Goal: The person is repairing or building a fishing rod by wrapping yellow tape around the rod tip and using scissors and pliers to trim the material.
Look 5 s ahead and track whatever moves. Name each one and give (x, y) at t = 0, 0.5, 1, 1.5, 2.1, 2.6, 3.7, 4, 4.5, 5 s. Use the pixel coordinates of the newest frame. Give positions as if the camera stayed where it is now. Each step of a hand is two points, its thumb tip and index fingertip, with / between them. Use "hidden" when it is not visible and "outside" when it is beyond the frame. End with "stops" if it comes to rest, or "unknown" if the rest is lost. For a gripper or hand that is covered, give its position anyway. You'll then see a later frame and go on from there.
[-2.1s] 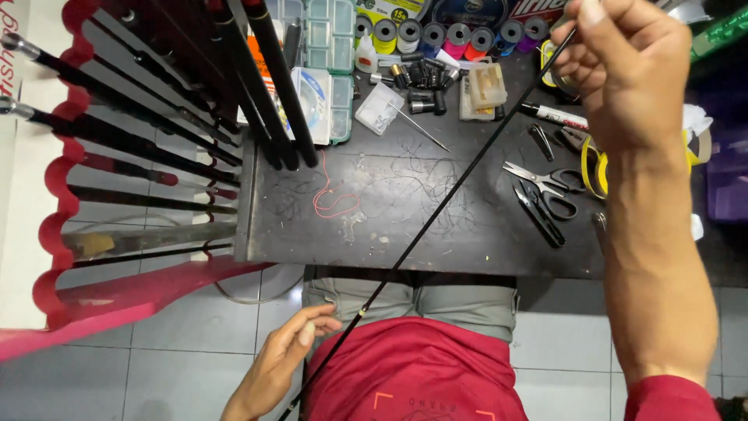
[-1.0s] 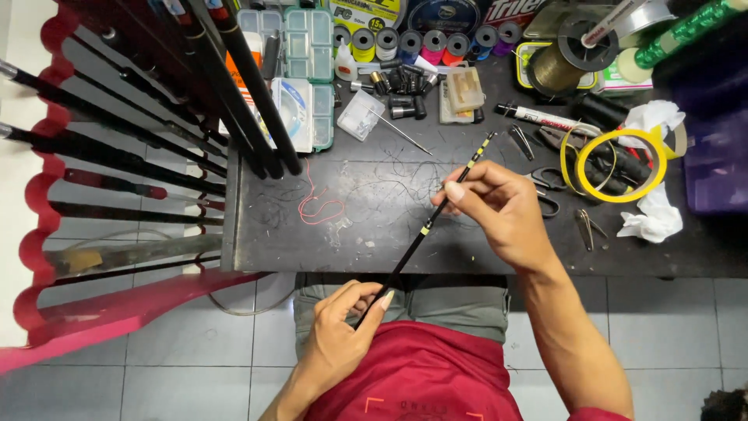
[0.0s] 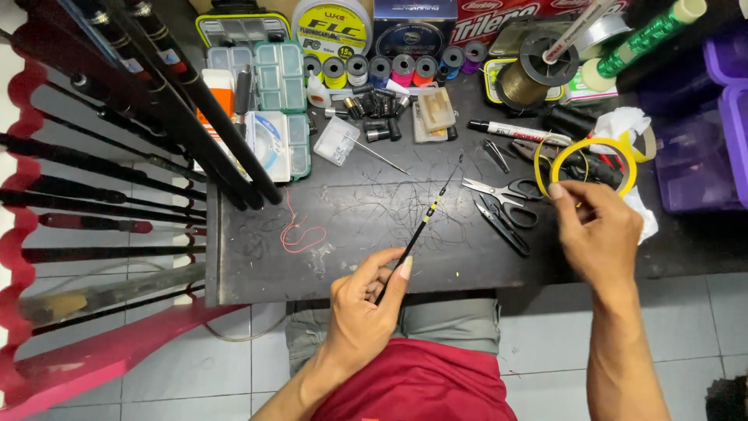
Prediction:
black telescopic fishing rod: (403, 257) (400, 254) (404, 257) (408, 264) (415, 261) (428, 265) (422, 270) (430, 269) (435, 272) (439, 278)
yellow tape roll: (594, 172) (597, 170) (629, 200) (472, 272) (473, 266) (475, 261) (470, 247) (466, 245) (460, 244) (427, 254)
left hand: (406, 270)/(405, 257) (401, 264)/(401, 253) (406, 268)/(404, 248) (409, 271)/(405, 245) (411, 271)/(419, 246) (422, 281)/(435, 249) (430, 285)/(408, 287) (422, 270)/(443, 288) (426, 282)/(435, 295) (446, 293)/(438, 289)
right hand: (558, 190)/(558, 188) (563, 189)/(570, 190) (655, 206)/(655, 209) (489, 284)/(484, 277) (483, 277)/(478, 272) (480, 277)/(475, 289) (474, 266)/(479, 288) (464, 265)/(470, 288) (454, 263)/(459, 281) (457, 259)/(446, 258)

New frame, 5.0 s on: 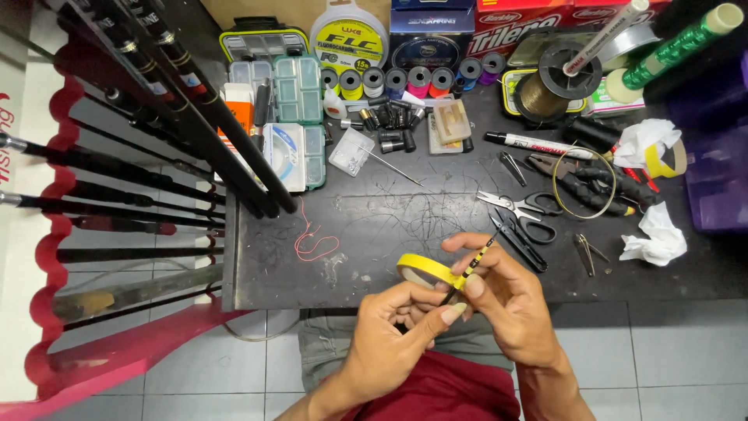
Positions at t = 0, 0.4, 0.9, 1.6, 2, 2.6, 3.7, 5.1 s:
black telescopic fishing rod: (449, 297) (424, 322) (421, 328) (416, 364) (417, 360) (416, 362) (435, 296) (450, 293)
yellow tape roll: (435, 277) (449, 250) (438, 254) (418, 301) (418, 300) (422, 296) (474, 273) (467, 265)
left hand: (456, 313)/(448, 307) (374, 403)/(366, 370) (362, 417)/outside (388, 412)/(385, 401) (385, 407)/(387, 397) (383, 416)/(376, 408) (443, 306)/(421, 310) (446, 304)/(451, 315)
right hand: (467, 279)/(457, 277) (475, 256)/(469, 256) (467, 269)/(467, 273) (447, 329)/(436, 328) (448, 327)/(434, 328) (454, 321)/(442, 322) (480, 289)/(501, 319) (468, 281)/(486, 308)

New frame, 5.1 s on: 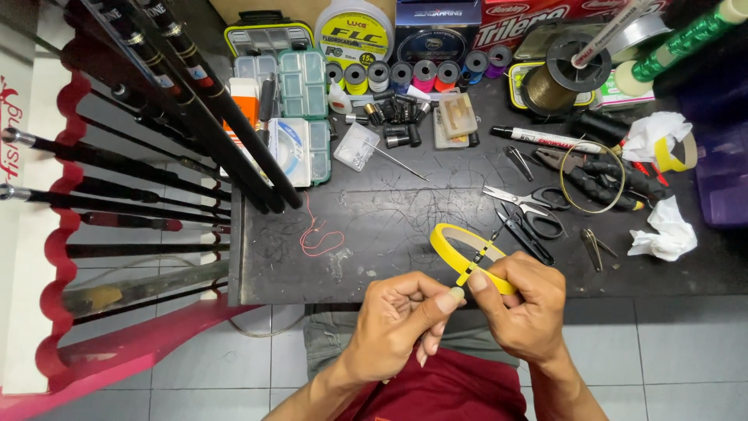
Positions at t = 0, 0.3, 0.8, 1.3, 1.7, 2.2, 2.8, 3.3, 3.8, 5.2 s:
black telescopic fishing rod: (456, 287) (452, 290) (436, 320) (413, 327) (419, 333) (420, 337) (417, 336) (432, 331) (439, 293) (409, 306)
yellow tape roll: (472, 258) (448, 268) (451, 263) (416, 294) (408, 291) (408, 290) (404, 290) (425, 274) (421, 276) (439, 311)
left hand: (452, 298)/(456, 309) (463, 301)/(458, 300) (395, 359)/(395, 343) (399, 372)/(397, 359) (410, 371)/(403, 362) (405, 371)/(408, 365) (394, 367)/(418, 365) (383, 409)/(378, 415) (444, 303)/(448, 326) (432, 310)/(431, 319)
right hand: (474, 274)/(491, 302) (472, 277)/(458, 249) (477, 271)/(462, 271) (445, 287)/(434, 278) (448, 297)/(437, 294) (449, 299)/(437, 302) (445, 299)/(434, 304) (468, 284)/(456, 286) (456, 284)/(437, 278) (522, 247)/(540, 236)

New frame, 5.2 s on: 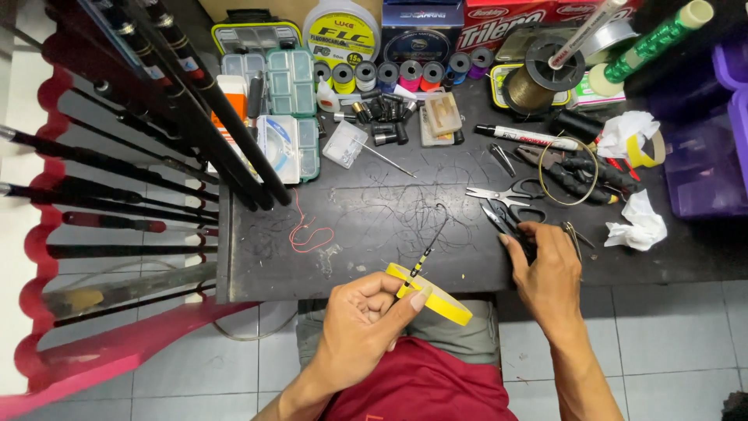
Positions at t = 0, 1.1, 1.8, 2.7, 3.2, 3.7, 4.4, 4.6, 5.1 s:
black telescopic fishing rod: (401, 294) (405, 299) (407, 296) (413, 301) (428, 275) (441, 285) (420, 311) stops
yellow tape roll: (430, 294) (429, 289) (427, 292) (496, 227) (557, 201) stops
black thread snips: (511, 232) (437, 283) (448, 276) (504, 220) (521, 234) (500, 220) stops
left hand: (423, 296)/(421, 306) (430, 297)/(421, 301) (430, 298)/(426, 300) (424, 306)/(420, 248) (431, 284)/(418, 227) (449, 303)/(426, 230) (405, 354)/(404, 350) (414, 353)/(409, 349) (414, 351)/(409, 348)
right hand: (507, 239)/(524, 228) (458, 290)/(502, 281) (461, 288)/(513, 276) (484, 271)/(485, 254) (503, 229)/(502, 215) (457, 265)/(449, 266) (459, 261)/(455, 256) (452, 277)/(441, 275) (449, 279)/(437, 281)

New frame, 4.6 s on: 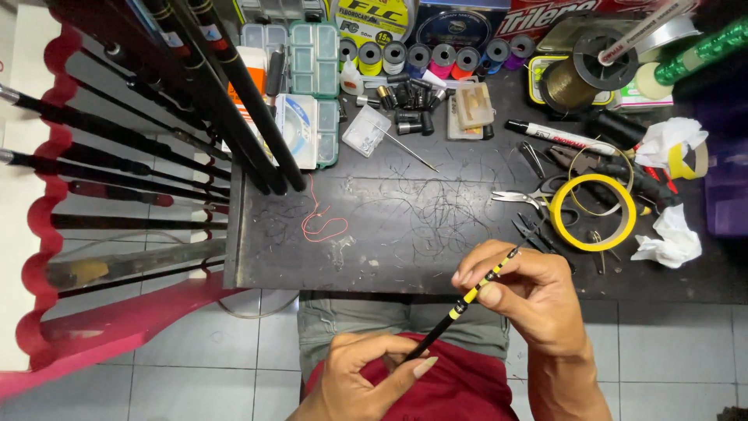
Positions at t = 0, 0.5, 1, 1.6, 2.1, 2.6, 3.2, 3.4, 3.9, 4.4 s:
black telescopic fishing rod: (444, 324) (443, 324) (443, 327) (441, 321) (441, 311) (445, 268) (449, 277) (452, 278) (460, 285) (464, 287)
yellow tape roll: (593, 212) (593, 212) (593, 212) (593, 212) (593, 212) (593, 208) (641, 222) (659, 220) (523, 291) (516, 291)
left hand: (432, 364)/(425, 358) (432, 361)/(425, 357) (423, 360)/(431, 357) (429, 350)/(422, 343) (455, 364)/(435, 302) (452, 275)/(450, 266) (454, 284)/(455, 268) (456, 284)/(457, 268) (462, 291)/(461, 266) (466, 293)/(471, 270)
right hand: (481, 289)/(468, 285) (478, 291)/(462, 291) (483, 290)/(464, 293) (466, 291)/(477, 299) (476, 266)/(483, 276) (543, 233)/(567, 224) (646, 243)/(646, 241) (702, 255)/(684, 252) (541, 312)/(536, 299) (531, 310)/(527, 295)

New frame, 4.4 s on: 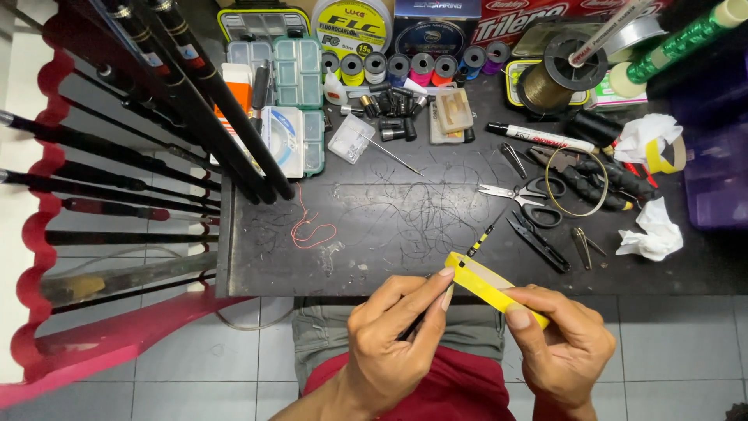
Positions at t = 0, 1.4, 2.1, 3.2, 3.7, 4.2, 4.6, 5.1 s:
black telescopic fishing rod: (442, 288) (454, 298) (434, 306) (427, 313) (432, 315) (431, 316) (433, 316) (425, 313)
yellow tape roll: (497, 290) (492, 283) (456, 295) (461, 304) (437, 288) (462, 303) (438, 287) (461, 305)
black thread snips: (539, 243) (539, 243) (539, 243) (487, 283) (470, 302) (496, 293) (473, 302) (512, 276)
left hand: (444, 293)/(447, 271) (447, 310)/(466, 283) (461, 305)/(450, 311) (461, 309)/(463, 296) (458, 316)/(460, 308) (465, 313)/(462, 312) (456, 318)/(463, 314) (460, 307)/(461, 311)
right hand: (513, 308)/(510, 294) (489, 291)/(489, 301) (495, 292)/(480, 281) (490, 304)/(535, 279) (462, 320)/(508, 303) (498, 316)/(538, 292) (468, 320)/(515, 307) (512, 302)/(530, 265)

